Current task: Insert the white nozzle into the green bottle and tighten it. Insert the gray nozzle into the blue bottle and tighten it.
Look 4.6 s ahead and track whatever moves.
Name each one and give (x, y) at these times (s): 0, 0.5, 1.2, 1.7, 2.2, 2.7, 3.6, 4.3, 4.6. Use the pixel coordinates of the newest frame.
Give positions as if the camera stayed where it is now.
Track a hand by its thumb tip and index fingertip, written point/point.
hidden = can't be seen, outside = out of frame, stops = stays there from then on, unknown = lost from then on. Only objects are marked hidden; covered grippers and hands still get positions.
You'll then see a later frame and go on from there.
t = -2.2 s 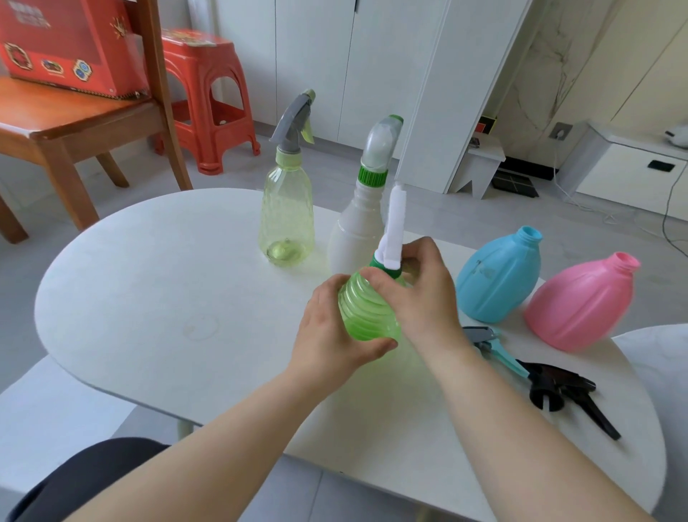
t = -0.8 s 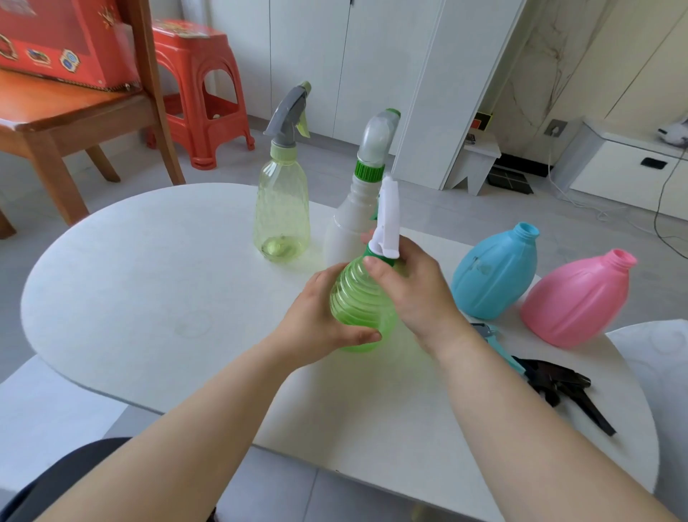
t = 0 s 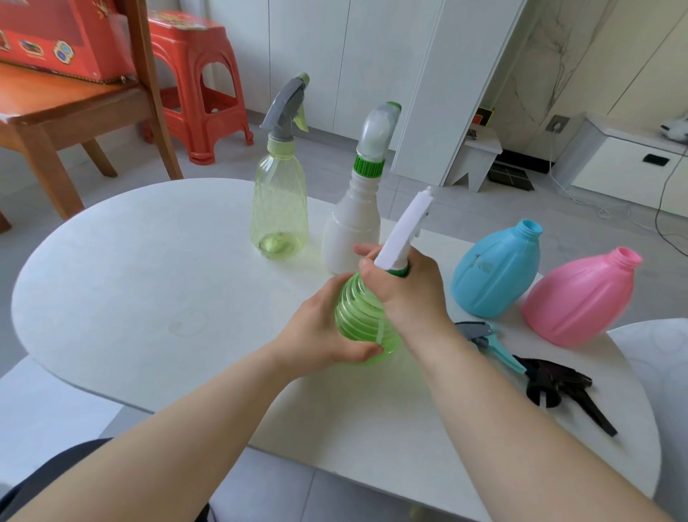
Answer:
ribbed green bottle: (363, 312) (372, 312) (377, 310) (423, 254) (412, 258) (411, 251) stops
white spray nozzle with green collar: (403, 235) (403, 229) (415, 229) (469, 174) (446, 181) stops
gray spray nozzle with blue trigger: (478, 334) (478, 334) (478, 334) (478, 334) (478, 334) (478, 334) (481, 346) outside outside
left hand: (380, 351)/(372, 281) (381, 348)/(364, 275) (394, 358)/(350, 265) (372, 346)/(362, 299) (374, 343)/(364, 297) (373, 343)/(365, 300) (366, 356)/(360, 311) (373, 370)/(374, 336) (492, 318)/(482, 266)
right hand: (354, 260)/(351, 261) (350, 266)/(347, 271) (376, 265)/(392, 258) (433, 202)/(440, 195) (417, 208)/(426, 203) (430, 219)/(453, 204) (450, 342)/(472, 338) (590, 323)/(586, 311) (641, 319)/(647, 305)

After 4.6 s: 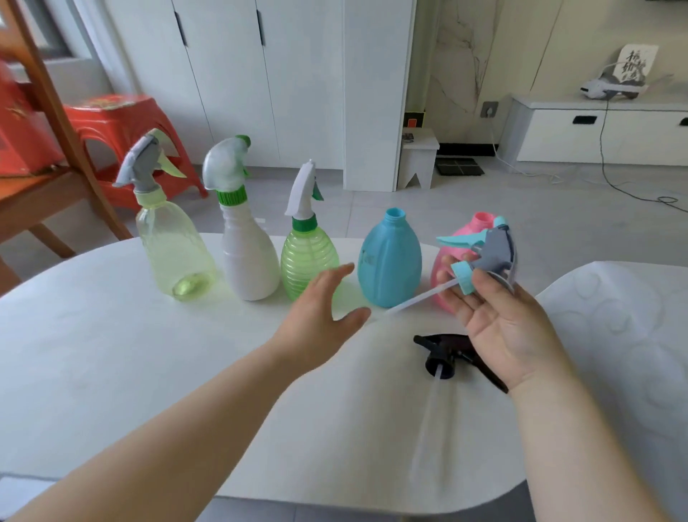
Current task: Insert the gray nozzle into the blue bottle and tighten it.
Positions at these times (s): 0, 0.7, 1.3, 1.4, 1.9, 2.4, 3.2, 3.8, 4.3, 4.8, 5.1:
blue bottle: (389, 262) (396, 260) (385, 283) (386, 284) (329, 307) (275, 337) (280, 331) (285, 338) (295, 335) (291, 341) (293, 336)
gray spray nozzle with blue trigger: (491, 253) (510, 239) (476, 247) (482, 248) (479, 252) hidden outside (67, 258) (66, 255) (99, 267) (115, 264)
left hand: (366, 305)/(353, 260) (417, 260)/(382, 219) (392, 254)/(381, 233) (395, 248)/(385, 232) (334, 261)/(326, 249) (285, 357)/(262, 287) (290, 361)/(262, 289) (289, 382)/(272, 294) (292, 393)/(284, 307) (304, 370)/(290, 290) (301, 371)/(283, 284)
right hand: (472, 273)/(463, 260) (481, 273)/(475, 264) (470, 280)/(460, 268) (475, 281)/(464, 266) (505, 263)/(500, 260) (381, 143)/(365, 136) (256, 279)/(248, 271) (251, 291)/(259, 278) (273, 266)/(278, 271) (257, 297)/(257, 283) (258, 295)/(258, 278)

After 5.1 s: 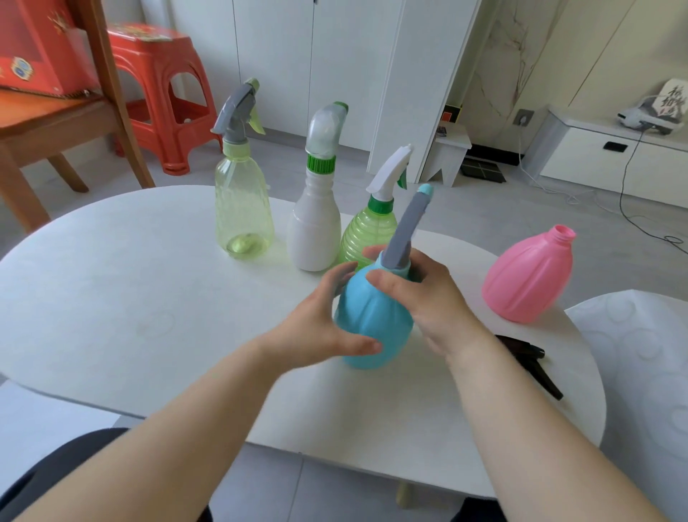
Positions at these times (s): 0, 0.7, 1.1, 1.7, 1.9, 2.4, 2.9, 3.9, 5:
blue bottle: (375, 315) (371, 325) (376, 320) (373, 309) (369, 318) (378, 308) (379, 314) (372, 314) (438, 263)
gray spray nozzle with blue trigger: (404, 231) (392, 238) (408, 236) (406, 224) (405, 235) (409, 226) (410, 227) (407, 228) (475, 188)
left hand: (383, 350)/(365, 263) (370, 356)/(377, 272) (399, 350)/(367, 273) (394, 349)/(352, 260) (373, 343)/(360, 270) (408, 336)/(363, 259) (390, 348)/(375, 282) (394, 350)/(375, 282) (365, 339)/(351, 292)
right hand: (358, 271)/(361, 254) (358, 295)/(348, 266) (363, 270)/(375, 267) (373, 261)/(379, 253) (382, 275)/(379, 258) (357, 261)/(369, 248) (360, 262)/(365, 266) (369, 253)/(373, 259) (446, 202)/(451, 199)

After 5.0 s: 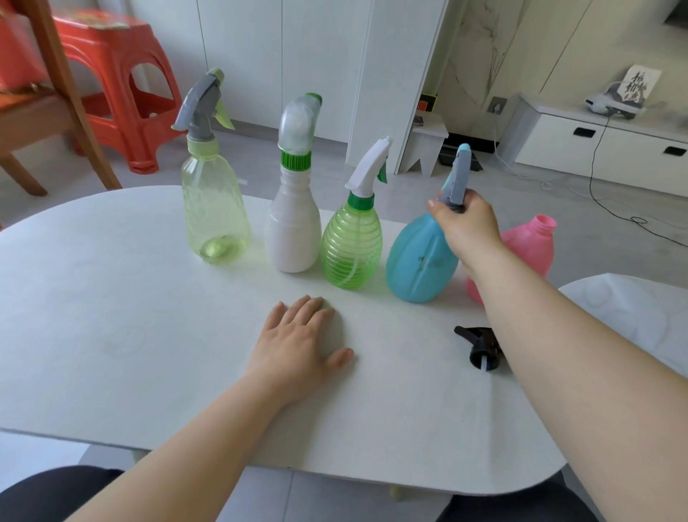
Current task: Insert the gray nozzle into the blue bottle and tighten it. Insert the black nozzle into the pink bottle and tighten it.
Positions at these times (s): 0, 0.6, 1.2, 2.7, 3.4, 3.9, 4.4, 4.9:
blue bottle: (423, 258) (414, 244) stops
pink bottle: (525, 251) (525, 251) (525, 251) (525, 273) (458, 331) (445, 326) (410, 333) (419, 335)
black spray nozzle: (482, 344) (482, 344) (476, 337) (650, 284) outside (638, 141) (454, 232) (452, 248)
left hand: (352, 341)/(334, 293) (352, 341)/(336, 295) (345, 351)/(333, 307) (557, 236)/(545, 224) (480, 291)/(493, 274) (466, 339)/(452, 269) (430, 344)/(424, 275) (451, 349)/(409, 272)
right hand: (428, 195)/(432, 192) (470, 223)/(487, 214) (457, 344)/(479, 345) (607, 298)/(608, 299) (652, 246)/(671, 228) (570, 186)/(582, 164) (423, 279)/(426, 254) (402, 283)/(443, 271)

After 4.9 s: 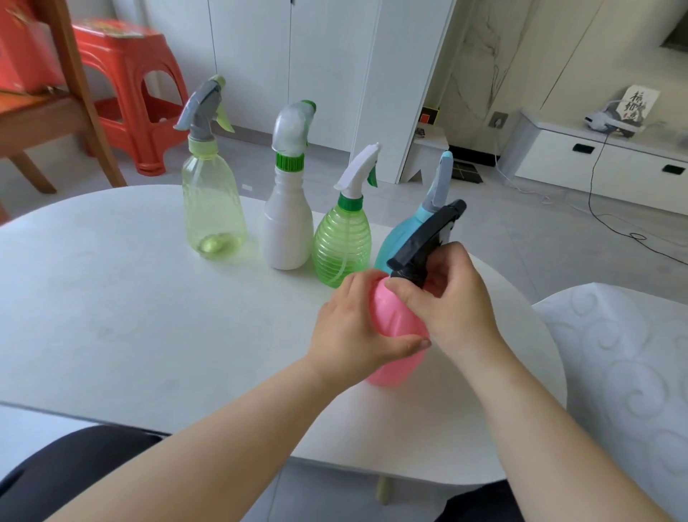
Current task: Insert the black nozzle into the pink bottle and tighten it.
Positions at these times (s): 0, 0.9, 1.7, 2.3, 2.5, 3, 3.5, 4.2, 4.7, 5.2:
pink bottle: (397, 328) (395, 341) (398, 319) (395, 320) (397, 319) (399, 324) (389, 314) (396, 328) (400, 335) (394, 334)
black spray nozzle: (425, 243) (421, 249) (423, 235) (417, 228) (425, 230) (438, 234) (420, 235) (429, 239) (424, 238) (429, 244)
left hand: (428, 342)/(392, 269) (397, 373)/(410, 275) (417, 356)/(382, 276) (420, 345)/(382, 272) (390, 352)/(384, 274) (412, 353)/(387, 281) (423, 345)/(380, 270) (393, 360)/(390, 289) (400, 364)/(408, 268) (410, 373)/(400, 279)
right hand: (382, 278)/(418, 266) (399, 313)/(393, 286) (391, 275)/(404, 253) (384, 259)/(396, 249) (394, 271)/(401, 248) (393, 260)/(413, 253) (380, 265)/(389, 255) (388, 278)/(398, 263) (388, 295)/(383, 294) (389, 272)/(376, 270)

